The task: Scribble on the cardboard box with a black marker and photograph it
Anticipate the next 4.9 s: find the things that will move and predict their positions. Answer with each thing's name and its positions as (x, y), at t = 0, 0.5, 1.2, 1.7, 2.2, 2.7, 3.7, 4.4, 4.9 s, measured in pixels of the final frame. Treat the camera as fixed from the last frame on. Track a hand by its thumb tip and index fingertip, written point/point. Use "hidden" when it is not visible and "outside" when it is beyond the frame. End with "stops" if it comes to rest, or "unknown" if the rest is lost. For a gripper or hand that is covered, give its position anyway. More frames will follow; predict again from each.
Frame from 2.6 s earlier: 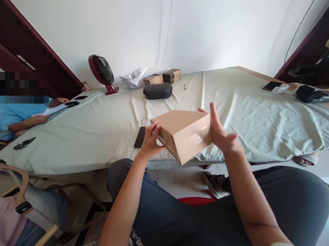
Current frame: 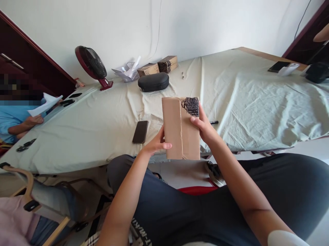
cardboard box with black scribbles: (181, 128) (182, 115) (172, 124) (173, 125) (171, 123) (169, 122) (169, 121) (172, 120) (169, 122)
black marker: (213, 123) (213, 123) (213, 123) (213, 123) (213, 123) (199, 120) (198, 125) (219, 112) (167, 97)
left hand: (171, 146)/(173, 122) (159, 132)/(157, 114) (170, 142)/(154, 125) (169, 141)/(156, 126) (170, 139)/(158, 126) (170, 137)/(150, 114) (169, 138)/(150, 114) (170, 139)/(145, 111) (171, 138)/(146, 111)
right hand: (190, 117)/(196, 98) (188, 120)/(181, 112) (185, 140)/(182, 108) (183, 139)/(179, 112) (193, 129)/(188, 113) (199, 122)/(195, 121) (200, 127)/(197, 116) (200, 104)/(202, 105) (155, 106)/(164, 108)

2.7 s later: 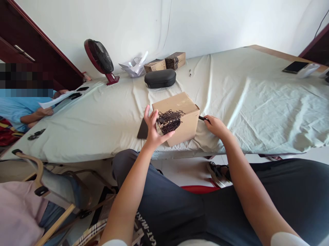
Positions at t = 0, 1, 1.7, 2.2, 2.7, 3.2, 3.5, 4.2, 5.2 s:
black marker: (206, 120) (205, 124) (234, 110) (178, 93) (178, 96) (177, 99) (175, 101) (210, 112) (203, 122)
left hand: (176, 134)/(158, 110) (175, 135)/(158, 110) (176, 136)/(153, 107) stops
right hand: (205, 121)/(202, 121) (207, 127)/(203, 116) (216, 100)/(216, 103) (165, 102)/(173, 104) (169, 108)/(174, 109) (168, 110)/(172, 110) (167, 110)/(171, 110) (212, 118)/(206, 108) (200, 122)/(201, 120)

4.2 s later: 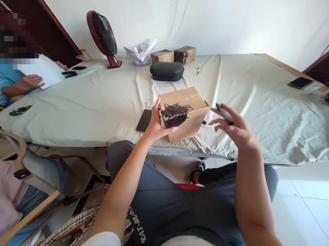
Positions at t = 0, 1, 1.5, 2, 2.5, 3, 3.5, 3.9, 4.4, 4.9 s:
cardboard box with black scribbles: (184, 113) (184, 114) (181, 113) (184, 113) (186, 113) (186, 113) (186, 113) (186, 112) (187, 113) (201, 117)
black marker: (224, 114) (206, 123) (214, 129) stops
black smartphone: (144, 121) (144, 121) (144, 121) (147, 119) (147, 108) (157, 115) (158, 115) (147, 116) (150, 121) (150, 121)
left hand: (177, 132)/(158, 99) (178, 131)/(159, 99) (177, 130)/(156, 98) (156, 121)/(147, 116) (153, 106)/(139, 103) (171, 118)/(152, 111) (168, 117)/(150, 104) (156, 118)/(140, 110) (166, 134)/(158, 98) (173, 139)/(169, 115)
right hand: (224, 120)/(217, 109) (203, 123)/(204, 121) (196, 130)/(195, 115) (189, 134)/(198, 112) (189, 134)/(196, 113) (188, 134)/(195, 113) (187, 134)/(195, 113) (188, 135)/(195, 113) (198, 140)/(216, 108) (212, 143)/(214, 116)

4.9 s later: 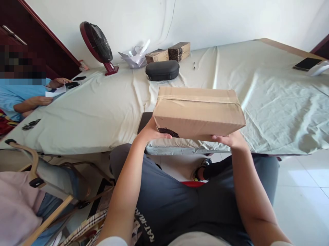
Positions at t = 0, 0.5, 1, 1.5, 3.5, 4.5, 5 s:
cardboard box with black scribbles: (198, 113) (196, 105) (195, 115) (194, 124) (182, 115) (194, 111) (194, 116)
left hand: (172, 138)/(167, 114) (173, 134)/(169, 115) (169, 136)/(161, 100) (174, 131)/(170, 110) (170, 129)/(161, 102) (172, 120)/(161, 103) (182, 138)/(175, 111)
right hand: (211, 139)/(211, 110) (222, 131)/(237, 96) unknown

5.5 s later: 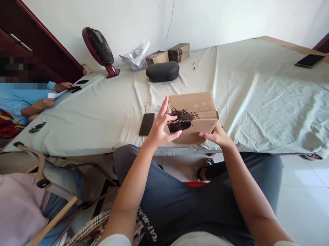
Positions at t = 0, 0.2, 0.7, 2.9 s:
left hand: (181, 132)/(176, 123) (183, 132)/(175, 116) (156, 114)/(149, 103) unknown
right hand: (198, 137)/(202, 107) (197, 134)/(200, 110) (195, 133)/(196, 114) (192, 132)/(190, 121)

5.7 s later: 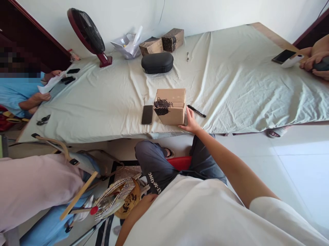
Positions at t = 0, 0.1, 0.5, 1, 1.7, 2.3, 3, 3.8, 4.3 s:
right hand: (177, 127)/(185, 107) (181, 129)/(189, 110) (224, 161)/(231, 152) (219, 142)/(216, 142) (200, 122)/(200, 116) (200, 121)/(199, 116) (183, 126)/(186, 110) (182, 124)/(188, 104) (184, 127)/(185, 108)

